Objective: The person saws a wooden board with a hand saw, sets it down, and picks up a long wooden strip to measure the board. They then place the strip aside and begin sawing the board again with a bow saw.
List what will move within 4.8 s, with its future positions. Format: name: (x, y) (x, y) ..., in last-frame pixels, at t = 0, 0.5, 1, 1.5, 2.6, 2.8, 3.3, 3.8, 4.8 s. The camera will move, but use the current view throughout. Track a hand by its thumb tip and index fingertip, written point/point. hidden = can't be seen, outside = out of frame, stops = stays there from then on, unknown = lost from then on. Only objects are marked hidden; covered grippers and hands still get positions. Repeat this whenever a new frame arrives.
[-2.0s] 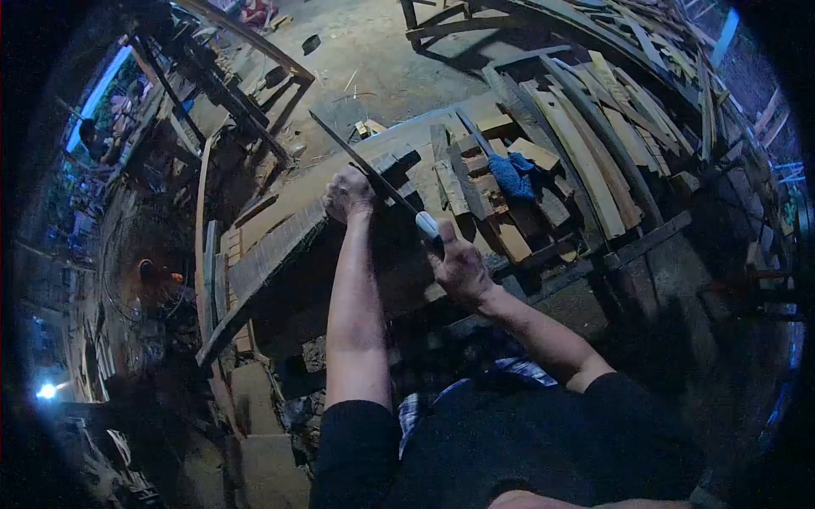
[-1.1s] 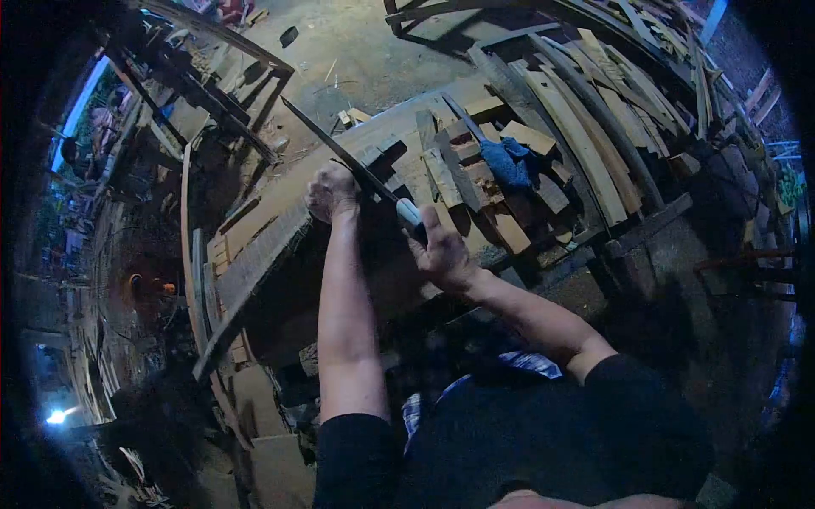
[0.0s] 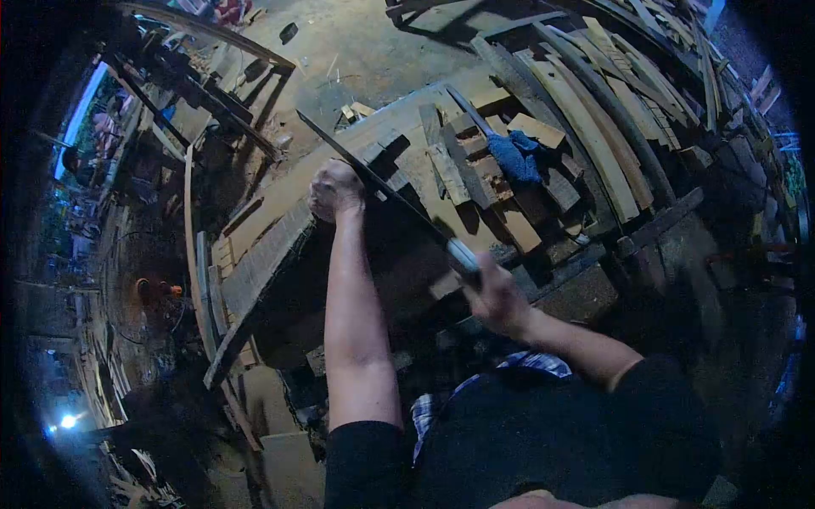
hand saw with black and silver handle: (400, 201) (398, 200) (397, 206) (410, 212) (389, 174) (389, 184) (409, 195) (406, 194) (405, 202)
long dark wooden board: (295, 242) (294, 244) (290, 256) (286, 263) (284, 266) (290, 251) stops
left hand: (341, 171)/(340, 178) (336, 164)/(335, 175) (333, 168)/(339, 175) (340, 172)/(335, 171) (331, 223)/(305, 216) (347, 204)/(319, 197) (346, 198)/(318, 193) (340, 202)/(316, 197) (339, 202)/(315, 196)
right hand: (462, 277)/(469, 252) (472, 289)/(477, 266) (479, 292)/(483, 268) (496, 302)/(498, 282) (503, 300)/(509, 278) (489, 291)/(494, 271) (486, 286)/(490, 257) (484, 295)/(486, 270) (486, 289)/(483, 268)

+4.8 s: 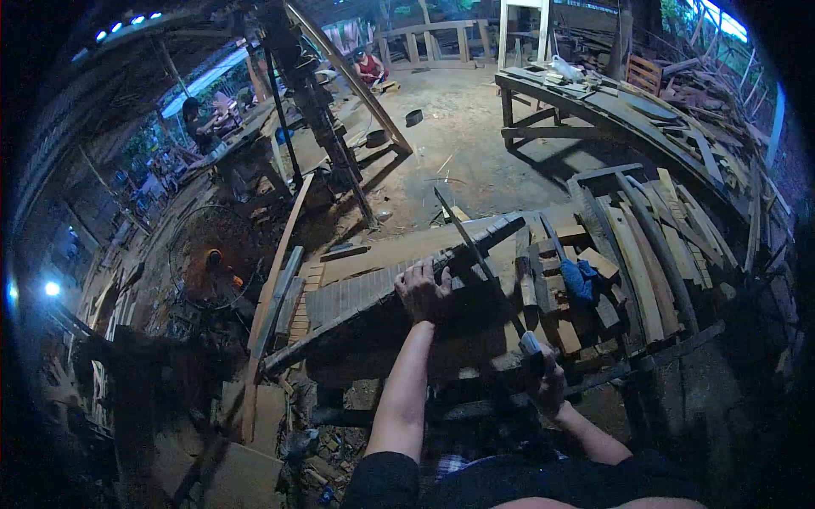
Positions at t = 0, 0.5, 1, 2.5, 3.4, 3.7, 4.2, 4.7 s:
hand saw with black and silver handle: (495, 285) (493, 284) (495, 282) (494, 282) (494, 282) (495, 285) (498, 291) (564, 105)
long dark wooden board: (395, 293) (395, 295) (396, 295) (394, 299) (392, 301) (395, 294) (400, 270) (394, 269)
right hand: (532, 365)/(534, 349) (527, 370)/(532, 354) (528, 368)/(533, 355) (529, 368)/(531, 361) (529, 369)/(536, 354) (529, 367)/(537, 354) (541, 377)/(537, 376) (581, 186)/(574, 208)

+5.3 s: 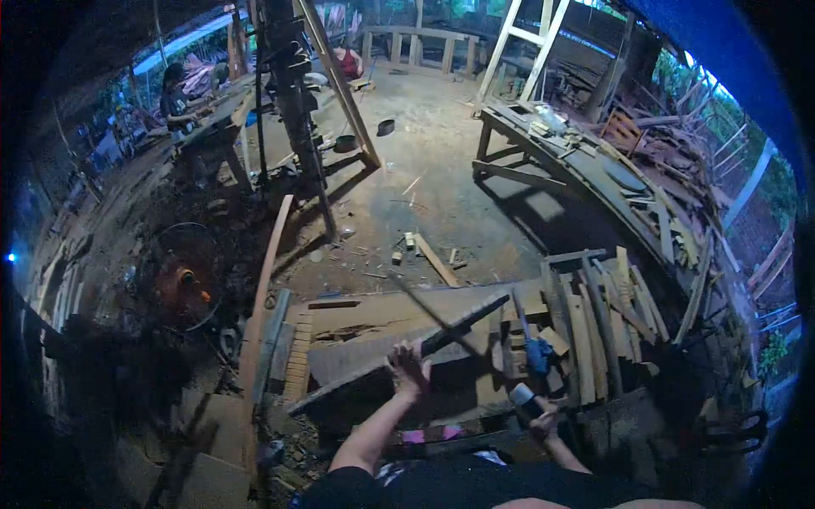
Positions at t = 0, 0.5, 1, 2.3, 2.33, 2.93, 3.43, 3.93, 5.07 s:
hand saw with black and silver handle: (471, 350) (489, 343) (503, 316) (540, 274) (547, 256) (607, 316) (622, 189) (646, 324) (515, 337)
left hand: (428, 363)/(417, 342) (434, 361)/(421, 339) (434, 361)/(421, 337) (569, 164)/(542, 148) (572, 185)/(552, 165) (463, 359)/(462, 353) (584, 176)/(581, 169) (520, 409)/(524, 399) (442, 330)/(431, 319)
right hand: (542, 357)/(539, 356) (535, 389)/(538, 383) (537, 374)/(543, 364) (568, 325)/(565, 328) (574, 318)/(569, 322) (615, 358)/(612, 370) (640, 233)/(647, 226) (658, 386)/(664, 387) (545, 389)/(544, 396)

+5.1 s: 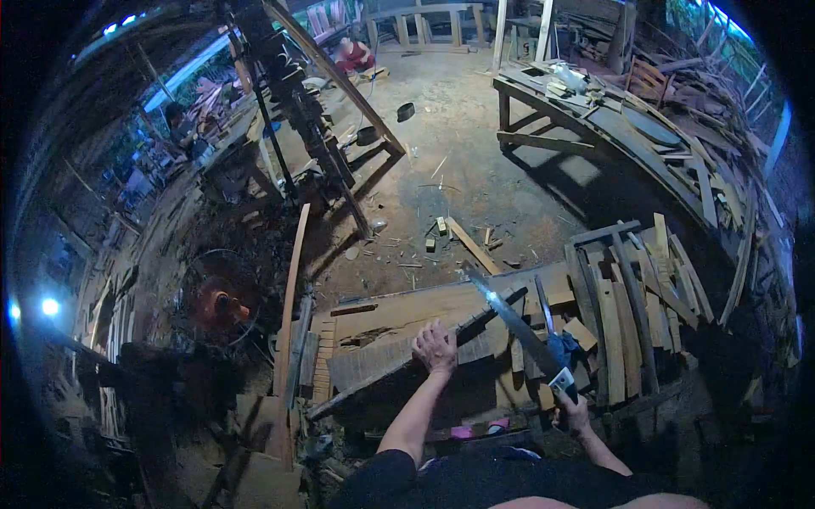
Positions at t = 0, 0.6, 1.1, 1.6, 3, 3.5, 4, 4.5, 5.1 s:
hand saw with black and silver handle: (528, 337) (618, 195) (659, 174) (715, 295) (561, 321) stops
left hand: (451, 333)/(439, 322) (455, 332)/(441, 323) (565, 212)/(513, 174) (633, 284)/(609, 262) (643, 276)/(643, 288) (633, 294)/(624, 307) (637, 343)/(630, 330) (635, 344)/(626, 336) (553, 358)/(555, 375)
right hand: (560, 395)/(560, 401) (622, 255)/(611, 268) (657, 250)/(649, 260) (696, 352)/(687, 361) (723, 249)/(706, 254) (694, 256)/(679, 253) (690, 263)/(682, 260) (676, 277)/(670, 274) (646, 298)/(644, 298)

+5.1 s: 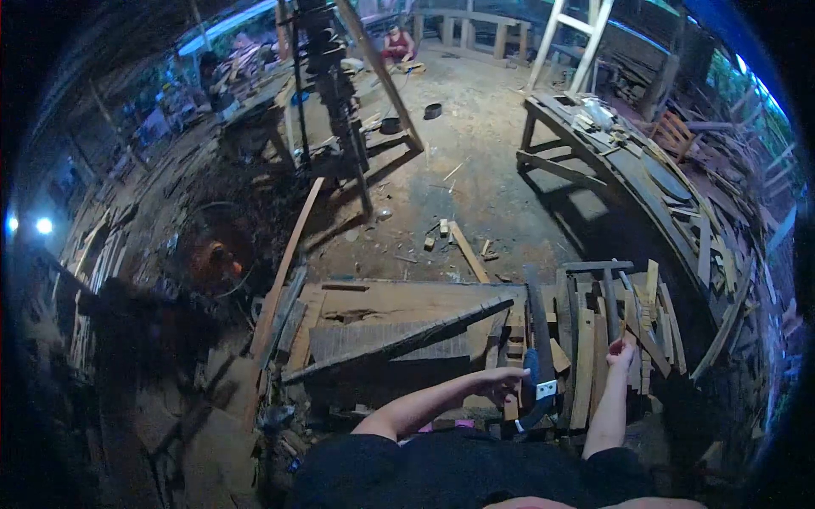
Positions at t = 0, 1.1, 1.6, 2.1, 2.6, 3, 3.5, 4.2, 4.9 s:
left hand: (526, 370)/(524, 387) (491, 374)/(491, 365) (448, 412)/(446, 417) (456, 336)/(472, 333) (462, 395)/(466, 404) (466, 382)/(469, 388) (530, 258)/(526, 235) (451, 435)/(450, 426) (404, 448)/(393, 443)
right hand: (625, 336)/(622, 336) (604, 350)/(604, 350) (528, 391)/(531, 384) (693, 251)/(675, 224) (542, 392)/(545, 393) (539, 400)/(551, 396) (540, 402)/(556, 396) stops

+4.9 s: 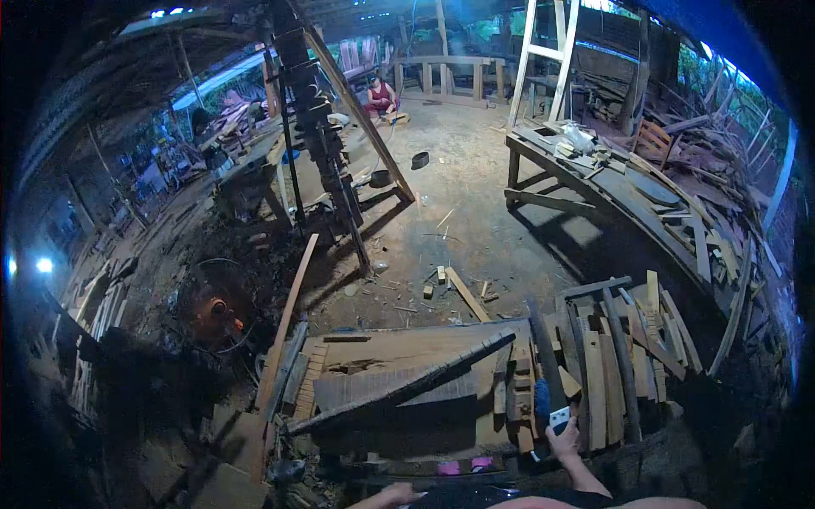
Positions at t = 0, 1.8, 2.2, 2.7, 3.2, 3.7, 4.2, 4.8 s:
left hand: (419, 491)/(407, 488) (437, 498)/(426, 497) (439, 479)/(454, 460) outside outside (472, 462)/(496, 442) (505, 425)/(505, 414) (641, 371)/(639, 360)
right hand: (548, 431)/(573, 419) outside/(506, 505) (514, 479)/(509, 461) (475, 503)/(470, 487) (487, 498)/(482, 486) (517, 462)/(517, 450) (560, 425)/(564, 420) (668, 387)/(664, 384)

